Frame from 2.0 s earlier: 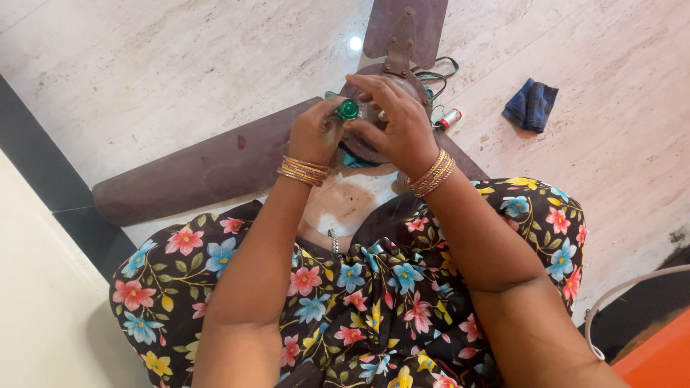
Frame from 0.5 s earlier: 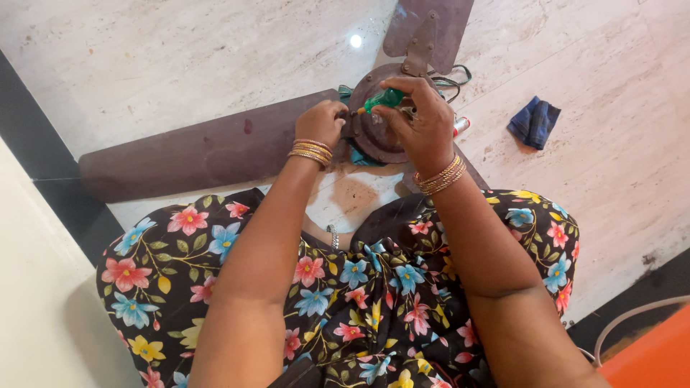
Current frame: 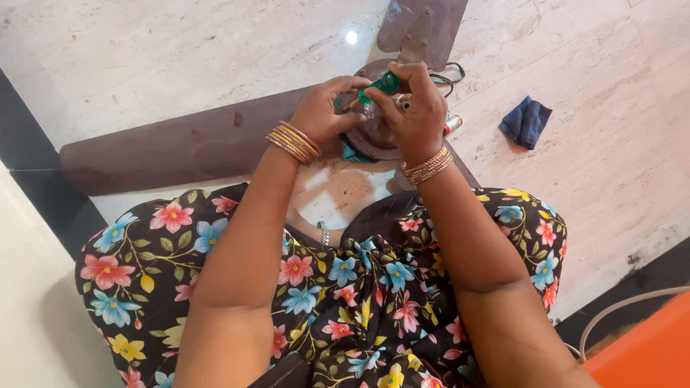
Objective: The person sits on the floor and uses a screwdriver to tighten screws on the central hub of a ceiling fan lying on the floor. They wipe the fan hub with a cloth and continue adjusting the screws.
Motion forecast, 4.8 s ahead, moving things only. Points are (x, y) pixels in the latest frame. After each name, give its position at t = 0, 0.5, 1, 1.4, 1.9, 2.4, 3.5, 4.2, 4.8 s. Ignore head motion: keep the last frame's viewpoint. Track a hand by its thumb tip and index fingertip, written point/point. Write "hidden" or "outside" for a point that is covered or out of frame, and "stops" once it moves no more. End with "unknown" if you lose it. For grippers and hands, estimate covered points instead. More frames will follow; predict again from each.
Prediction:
green-handled screwdriver: (374, 91) (365, 97) (363, 101) (365, 103) (368, 104) (369, 106) (365, 109) stops
left hand: (363, 117)/(365, 81) (366, 106)/(360, 94) (361, 111)/(364, 95) (369, 112)/(369, 98) (367, 113)/(370, 97) (366, 115)/(369, 95) (365, 116)/(365, 91) (366, 114)/(362, 95) (366, 113)/(355, 101)
right hand: (367, 92)/(395, 71) (366, 106)/(362, 71) (353, 109)/(372, 81) (352, 111)/(372, 84) (362, 114)/(373, 85) (363, 113)/(366, 81) (368, 115)/(360, 91) (366, 117)/(358, 93) (365, 117)/(354, 95)

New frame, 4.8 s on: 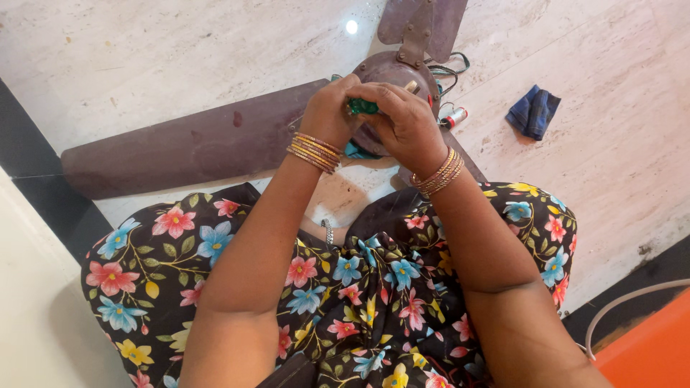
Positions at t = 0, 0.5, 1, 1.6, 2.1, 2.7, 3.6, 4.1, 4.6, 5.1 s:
green-handled screwdriver: (360, 107) (358, 106) (356, 111) (363, 145) (386, 116) (344, 118) (334, 102) (343, 105) (349, 108) (346, 114)
dark blue cloth: (533, 112) (533, 112) (533, 112) (533, 112) (533, 112) (533, 112) (555, 88) (527, 66) (423, 30) (471, 62)
left hand: (366, 109)/(355, 96) (361, 105)/(361, 96) (360, 106)/(362, 95) (354, 136)/(353, 104) (349, 144)/(340, 111) (355, 133)/(348, 139) (337, 119)/(336, 128) (347, 123)/(346, 131) (353, 128)/(351, 135) (352, 130)/(348, 138)
right hand: (365, 113)/(354, 90) (345, 117)/(358, 91) (345, 119)/(357, 97) (367, 166)/(373, 145) (393, 135)/(397, 125) (342, 146)/(354, 125) (501, 78)/(517, 70) (486, 79)/(503, 91) (428, 56)/(422, 41) (479, 71)/(474, 61)

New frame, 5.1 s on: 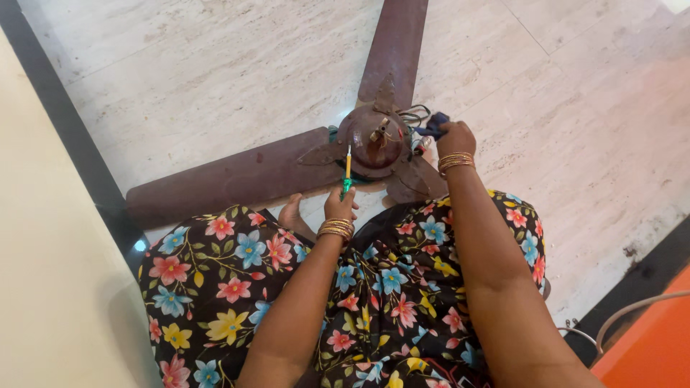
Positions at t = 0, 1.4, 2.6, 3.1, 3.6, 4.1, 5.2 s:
green-handled screwdriver: (347, 177) (337, 173) (330, 163) (334, 164) (334, 165) (332, 168) (339, 176)
dark blue cloth: (434, 125) (400, 158) (349, 123) (362, 124) (338, 139) (397, 161) (399, 160)
left hand: (354, 188)/(351, 195) (342, 187)/(342, 195) (337, 177)/(342, 183) (342, 178)/(346, 185) (342, 177)/(345, 182) (339, 180)/(342, 186) (345, 188)/(346, 194)
right hand: (445, 133)/(440, 127) (385, 180)/(400, 157) (350, 136)/(362, 128) (385, 116)/(384, 112) (348, 157)/(352, 154) (408, 166)/(417, 154) (400, 160)/(392, 152)

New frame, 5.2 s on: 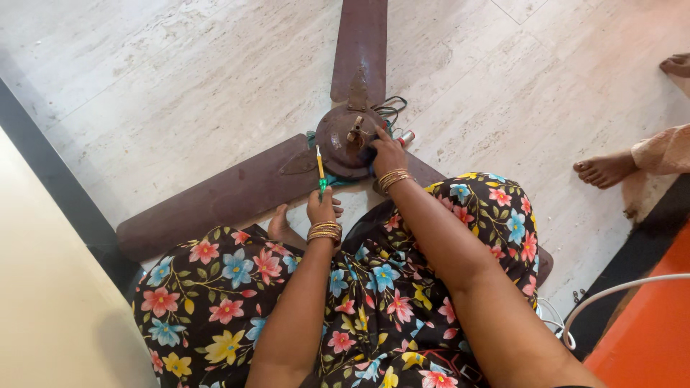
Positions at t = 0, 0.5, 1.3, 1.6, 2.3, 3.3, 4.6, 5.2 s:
green-handled screwdriver: (321, 176) (324, 173) (321, 172) (319, 170) (322, 173) (326, 170) (323, 168) (344, 166)
dark blue cloth: (372, 153) (364, 152) (337, 191) (377, 150) (339, 188) (367, 122) (364, 138) (475, 137)
left hand: (328, 187)/(331, 193) (331, 186)/(334, 192) (328, 184)/(330, 191) (326, 183)/(329, 191) (329, 182)/(330, 189) (333, 182)/(333, 189) (331, 182)/(332, 188) (355, 189)/(347, 183)
right hand: (380, 152)/(370, 145) (370, 159)/(363, 146) (341, 190)/(335, 184) (389, 147)/(385, 145) (348, 193)/(338, 188) (379, 134)/(373, 123) (385, 155)/(386, 157) (355, 170)/(350, 168)

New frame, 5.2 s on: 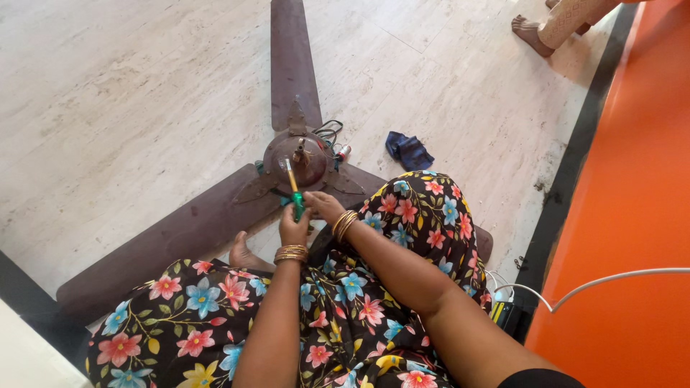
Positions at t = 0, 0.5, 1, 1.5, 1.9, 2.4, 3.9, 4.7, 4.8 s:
green-handled screwdriver: (294, 191) (319, 174) (368, 153) (334, 151) (318, 159) (311, 165) (305, 178) (280, 209) (281, 235)
left hand: (308, 210)/(301, 206) (322, 220)/(317, 197) (310, 243)/(301, 239) (303, 234)/(295, 240) (296, 235)/(290, 242) (267, 204)/(266, 200) (284, 225)/(283, 227) (297, 237)/(297, 238) (303, 247)/(303, 249)
right hand: (306, 193)/(302, 192) (321, 182)/(317, 179) (373, 159)/(361, 158) (324, 174)/(333, 156) (308, 172)/(307, 167) (302, 186)/(300, 180) (292, 211)/(296, 203) (281, 227)/(291, 221) (279, 247)/(294, 236)

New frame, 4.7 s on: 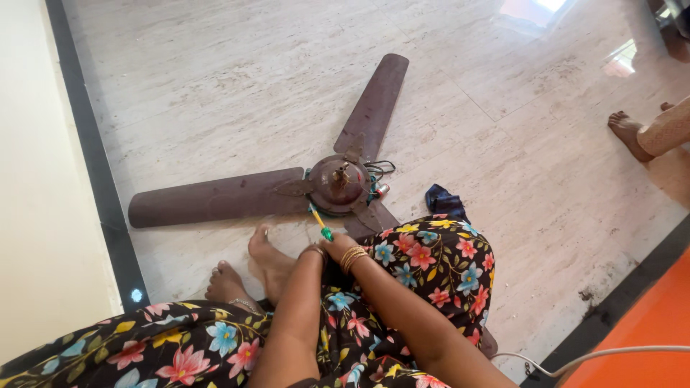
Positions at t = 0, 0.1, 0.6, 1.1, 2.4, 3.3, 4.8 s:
green-handled screwdriver: (322, 226) (315, 249) (321, 235) (355, 192) (333, 200) (328, 193) (336, 198)
brown ceiling fan: (339, 183) (339, 183) (339, 183) (339, 183) (346, 194) (347, 197) (360, 206)
left hand: (328, 258)/(328, 261) (329, 269)/(329, 272) (322, 287)/(323, 290) (318, 274)/(321, 276) (293, 219)/(294, 226) (295, 223)/(297, 228) (310, 236)/(319, 249)
right hand: (317, 240)/(328, 241) (310, 257)/(325, 255) (324, 251)/(332, 252) (348, 209)/(353, 217) (340, 210)/(340, 195) (345, 193)/(339, 186) (348, 204)/(344, 188)

